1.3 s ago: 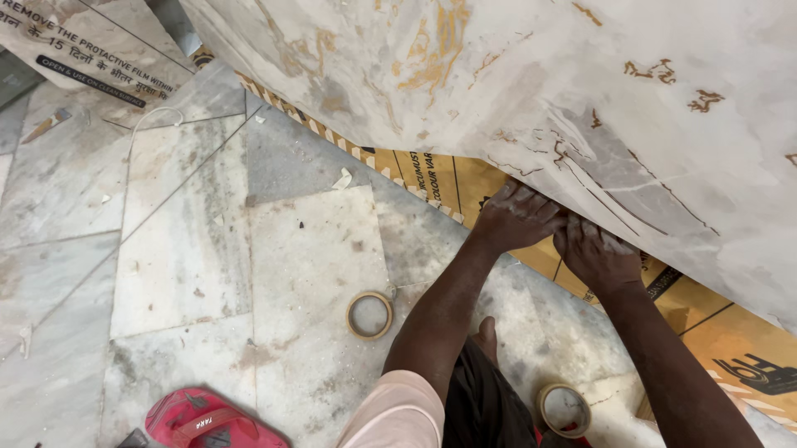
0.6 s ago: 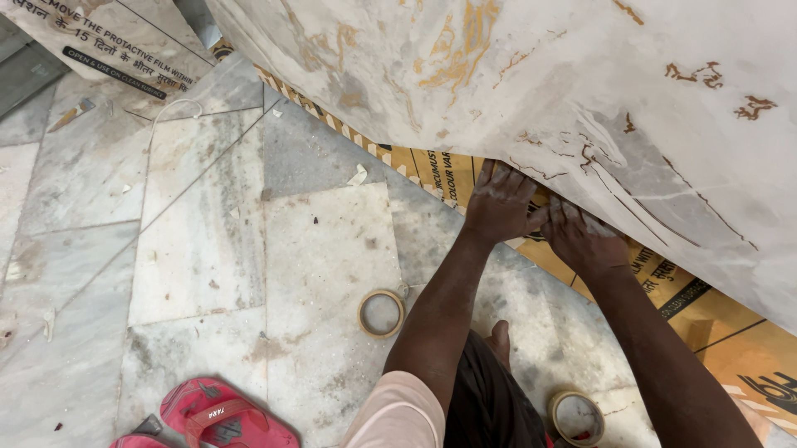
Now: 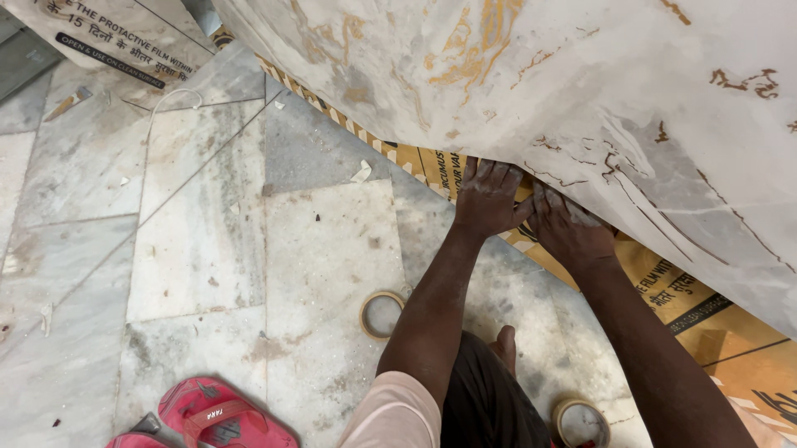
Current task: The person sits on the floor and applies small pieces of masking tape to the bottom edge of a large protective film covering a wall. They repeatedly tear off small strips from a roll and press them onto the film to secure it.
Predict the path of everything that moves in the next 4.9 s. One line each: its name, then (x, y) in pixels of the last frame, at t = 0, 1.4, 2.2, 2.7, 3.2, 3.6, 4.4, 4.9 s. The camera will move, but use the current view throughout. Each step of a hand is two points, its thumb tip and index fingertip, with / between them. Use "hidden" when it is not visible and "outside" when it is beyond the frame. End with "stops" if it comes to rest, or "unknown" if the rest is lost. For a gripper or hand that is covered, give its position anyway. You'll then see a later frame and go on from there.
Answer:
left hand: (535, 195)/(517, 164) (492, 173)/(427, 137) (647, 251)/(590, 229) (562, 246)/(563, 246) (576, 243)/(566, 251) (623, 280)/(613, 276) outside/(748, 422) (692, 364)/(700, 381)
right hand: (534, 215)/(540, 191) (522, 213)/(507, 179) (661, 291)/(667, 258) (586, 310)/(580, 277) (625, 352)/(619, 304) outside/(790, 376) (731, 432)/(709, 384) outside/(724, 410)

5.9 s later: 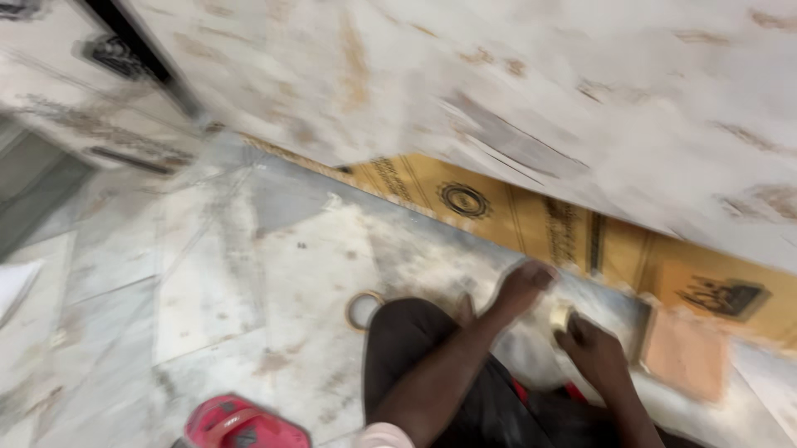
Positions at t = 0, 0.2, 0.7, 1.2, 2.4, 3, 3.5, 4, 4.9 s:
masking tape roll: (563, 321) (581, 306) (577, 297) (562, 306) (551, 300) (540, 311) (509, 322) (508, 328) (517, 323)
left hand: (552, 276)/(554, 277) (547, 283)/(552, 279) (565, 299)/(563, 267) (563, 295)/(562, 289) (550, 299)/(545, 287) (543, 297)/(545, 290) (533, 298)/(533, 291) (536, 310)/(535, 302) (540, 309)/(541, 298)
right hand: (557, 332)/(571, 335) (570, 325)/(579, 327) (565, 321)/(576, 312) (558, 329)/(567, 317) (559, 311)/(565, 297) (537, 334)/(556, 308) outside outside outside

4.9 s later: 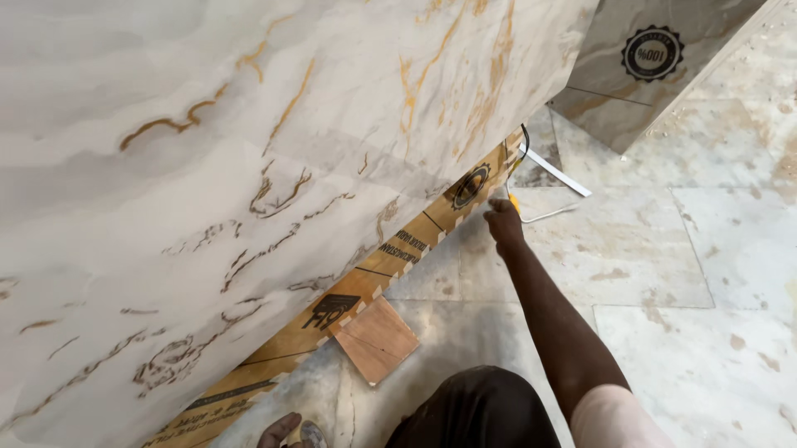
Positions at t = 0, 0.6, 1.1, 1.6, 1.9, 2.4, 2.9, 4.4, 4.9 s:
masking tape roll: (311, 436) outside outside outside outside outside outside outside outside
left hand: (300, 417)/(295, 400) outside/(266, 447) outside outside outside outside outside outside outside
right hand: (484, 213)/(487, 200) outside outside outside outside outside outside outside outside

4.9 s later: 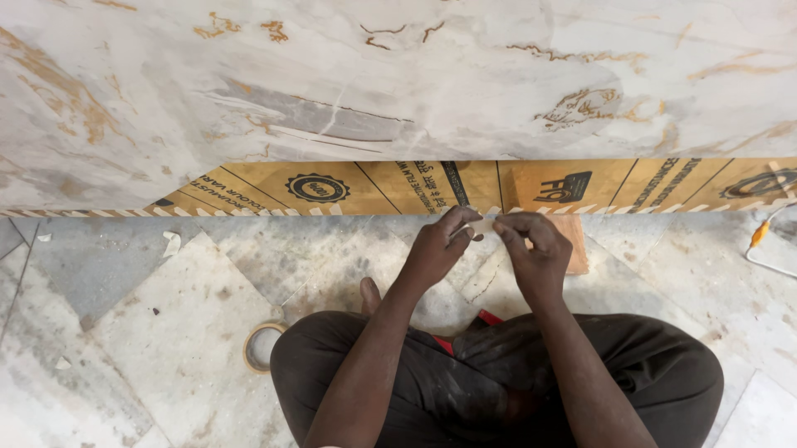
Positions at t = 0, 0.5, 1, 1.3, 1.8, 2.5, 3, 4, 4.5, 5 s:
masking tape roll: (470, 230) (468, 239) (465, 232) (441, 227) (452, 224) (469, 230) (453, 284) stops
torn strip of masking tape: hidden hidden hidden hidden hidden hidden (495, 230) (422, 225) (427, 223) (453, 234)
left hand: (471, 231)/(476, 217) (473, 235)/(467, 232) (465, 244)/(469, 219) (462, 243)/(467, 217) (463, 242)/(483, 214) (455, 226)/(463, 194) (453, 293)/(454, 270) (417, 223)/(410, 222) (419, 217)/(411, 222) (439, 220)/(413, 241)
right hand: (501, 224)/(505, 221) (480, 246)/(501, 198) (497, 233)/(489, 224) (498, 235)/(490, 228) (479, 244)/(488, 243) (486, 239)/(491, 237) (501, 242)/(498, 231) (421, 229)/(421, 228) (429, 226)/(430, 223) (454, 234)/(455, 232)

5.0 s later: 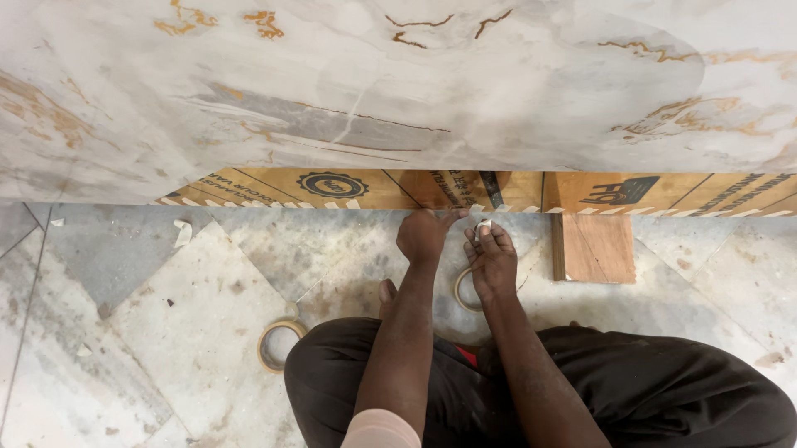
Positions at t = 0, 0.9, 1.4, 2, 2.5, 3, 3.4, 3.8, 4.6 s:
torn strip of masking tape: (483, 228) (485, 228) (499, 227) (522, 222) (515, 222) (454, 213) stops
left hand: (468, 212)/(437, 234) (349, 210)/(354, 219) (340, 205)/(359, 209) (423, 206)/(434, 212) (465, 216)/(458, 220) (439, 216)/(423, 215) (446, 210)/(428, 212) (451, 208)/(432, 214) (451, 206)/(433, 215)
right hand: (484, 229)/(486, 226) (488, 232)/(488, 227) (506, 232)/(505, 228) (525, 227)/(528, 224) (520, 227)/(520, 222) (456, 218)/(458, 215) (452, 216)/(452, 212) stops

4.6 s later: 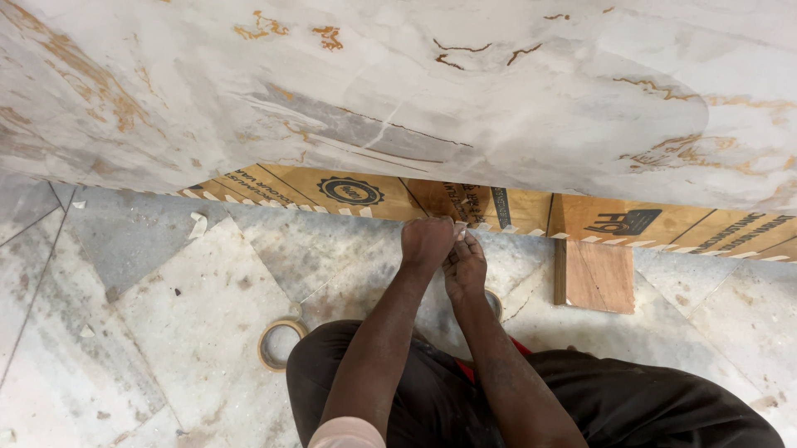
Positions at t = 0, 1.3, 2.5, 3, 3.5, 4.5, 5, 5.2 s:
left hand: (462, 226)/(443, 233) (464, 231)/(445, 234) (469, 224)/(444, 235) (468, 222)/(446, 236) (470, 223)/(447, 233) (456, 231)/(443, 241) (456, 233)/(464, 232) (458, 234)/(461, 231)

